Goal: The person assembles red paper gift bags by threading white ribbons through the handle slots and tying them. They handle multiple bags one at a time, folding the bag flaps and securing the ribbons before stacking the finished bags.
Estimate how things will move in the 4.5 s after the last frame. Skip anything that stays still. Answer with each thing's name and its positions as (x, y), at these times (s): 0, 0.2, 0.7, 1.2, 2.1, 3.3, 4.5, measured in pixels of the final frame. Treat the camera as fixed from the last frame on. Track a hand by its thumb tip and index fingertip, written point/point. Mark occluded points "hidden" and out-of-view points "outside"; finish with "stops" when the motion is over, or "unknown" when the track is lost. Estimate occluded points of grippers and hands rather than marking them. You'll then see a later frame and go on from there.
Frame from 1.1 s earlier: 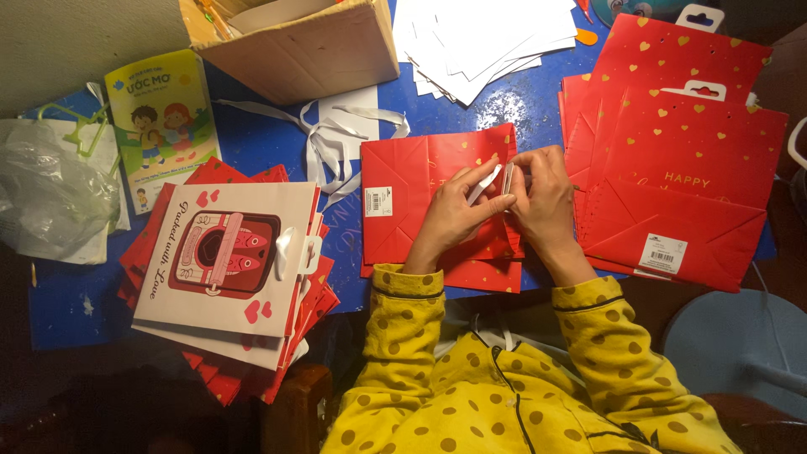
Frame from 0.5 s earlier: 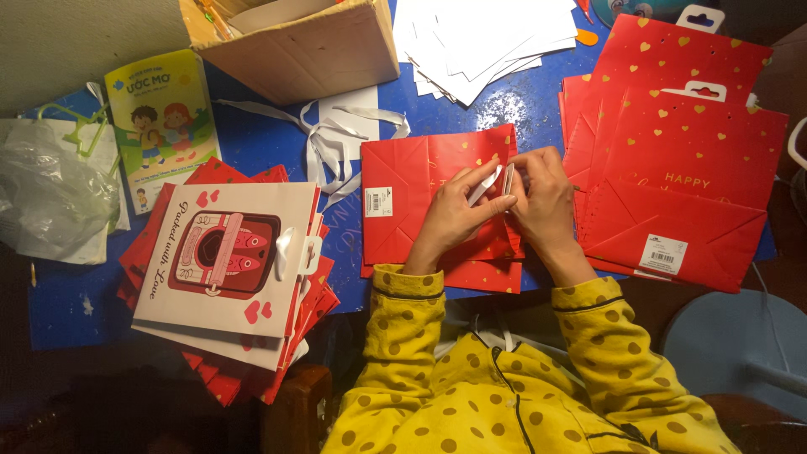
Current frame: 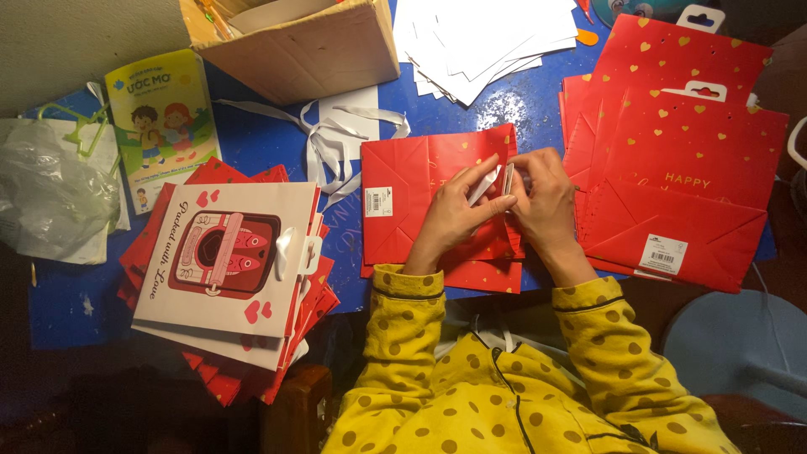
left hand: (511, 203)/(496, 157) (511, 203)/(494, 157) (509, 203)/(495, 158) (510, 201)/(497, 160) (512, 202)/(499, 158) (493, 187)/(492, 152) (483, 198)/(492, 154)

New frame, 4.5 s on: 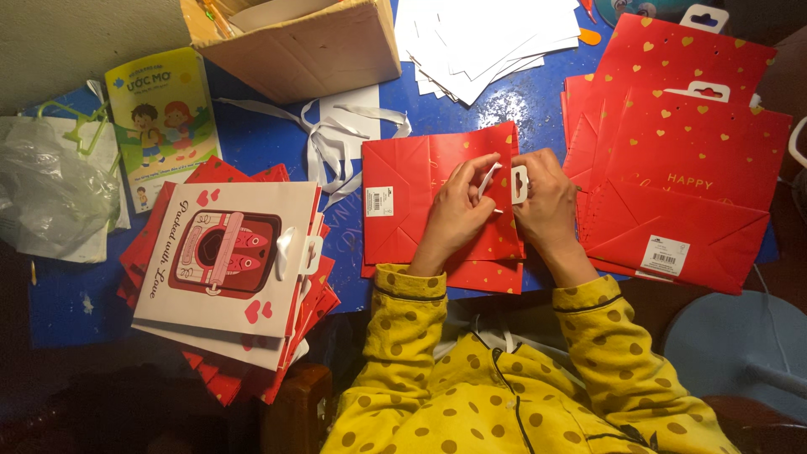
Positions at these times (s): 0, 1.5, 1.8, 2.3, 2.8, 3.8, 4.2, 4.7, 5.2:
left hand: (484, 200)/(494, 157) (504, 191)/(495, 158) (504, 190)/(496, 159) (502, 190)/(495, 158) (501, 191)/(493, 159) (497, 205)/(482, 163) (480, 207)/(478, 166) (471, 220)/(471, 183) (470, 225)/(468, 185)
right hand: (510, 174)/(514, 163) (518, 170)/(521, 160) (514, 175)/(521, 161) (510, 176)/(512, 159) (510, 180)/(508, 157) (530, 156)/(524, 150) (508, 193)/(491, 173) (503, 223)/(491, 210) (555, 205)/(547, 189)

